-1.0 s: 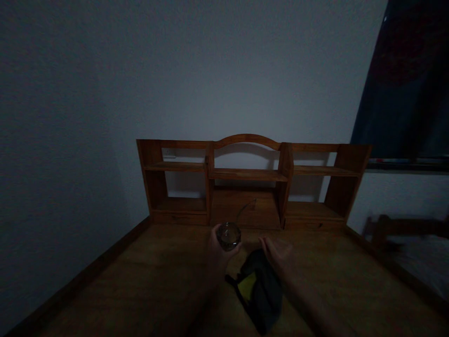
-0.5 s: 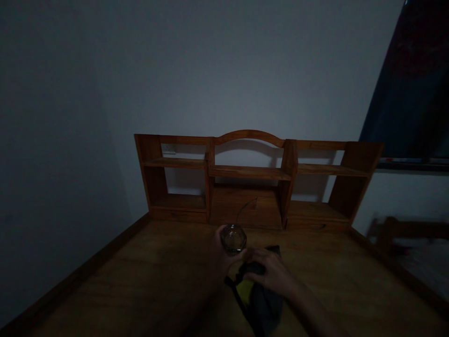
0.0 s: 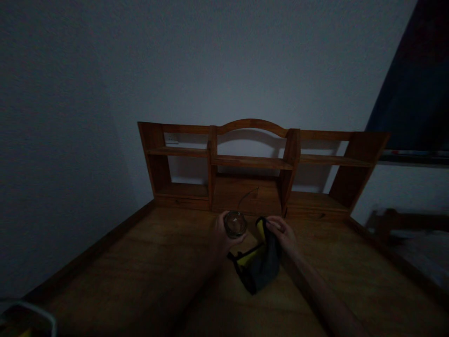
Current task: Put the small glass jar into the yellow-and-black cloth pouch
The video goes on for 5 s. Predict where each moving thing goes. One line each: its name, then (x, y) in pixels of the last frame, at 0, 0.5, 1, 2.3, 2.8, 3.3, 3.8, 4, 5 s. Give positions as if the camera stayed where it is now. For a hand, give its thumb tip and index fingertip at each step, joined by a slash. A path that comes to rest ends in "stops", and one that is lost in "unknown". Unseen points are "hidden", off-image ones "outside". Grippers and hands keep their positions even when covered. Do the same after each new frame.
small glass jar: (236, 225) (242, 230) (246, 230) (238, 227) (242, 231) (238, 228) (236, 225) (238, 226) (244, 232)
yellow-and-black cloth pouch: (259, 262) (257, 270) (257, 272) (253, 258) (253, 267) stops
left hand: (244, 233)/(230, 213) (245, 243)/(243, 218) (249, 241)/(250, 221) (246, 237)/(233, 215) (251, 245)/(239, 218) (248, 238)/(233, 215) (245, 234)/(231, 212) (246, 236)/(232, 213) (252, 250)/(241, 219)
right hand: (268, 223)/(267, 221) (255, 245)/(245, 237) (251, 246)/(242, 237) (266, 229)/(260, 222) (260, 231)/(253, 221) (258, 232)/(252, 222) (256, 235)/(251, 223) (256, 234)/(251, 223) (259, 232)/(251, 221)

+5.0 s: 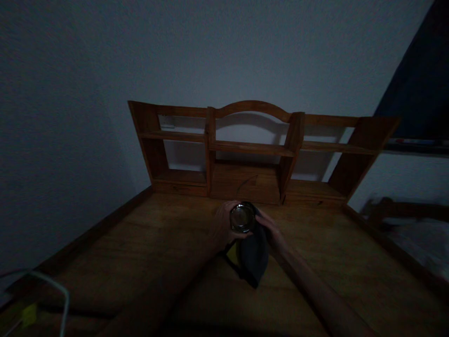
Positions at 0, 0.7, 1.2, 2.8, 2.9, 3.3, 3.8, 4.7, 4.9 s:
small glass jar: (242, 217) (239, 215) (237, 213) hidden (234, 211) (237, 213) (241, 214) (246, 215) (247, 216)
left hand: (249, 234)/(239, 204) (248, 228)/(234, 202) (246, 225)/(230, 200) unknown

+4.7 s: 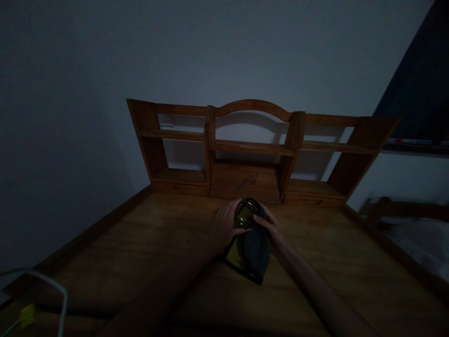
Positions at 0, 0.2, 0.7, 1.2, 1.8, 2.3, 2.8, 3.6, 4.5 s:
left hand: (251, 231)/(242, 199) (250, 229)/(243, 200) (247, 228)/(241, 199) (250, 227)/(240, 200) (247, 226)/(239, 200) (249, 225)/(235, 194) (241, 221)/(243, 200) (249, 225)/(246, 200) (240, 222)/(238, 198)
right hand: (256, 216)/(254, 202) (253, 218)/(254, 202) (248, 223)/(253, 201) (247, 224)/(251, 201) (256, 214)/(250, 201) (258, 214)/(254, 202) (258, 215)/(254, 203) (257, 213)/(253, 207) (256, 205)/(252, 200)

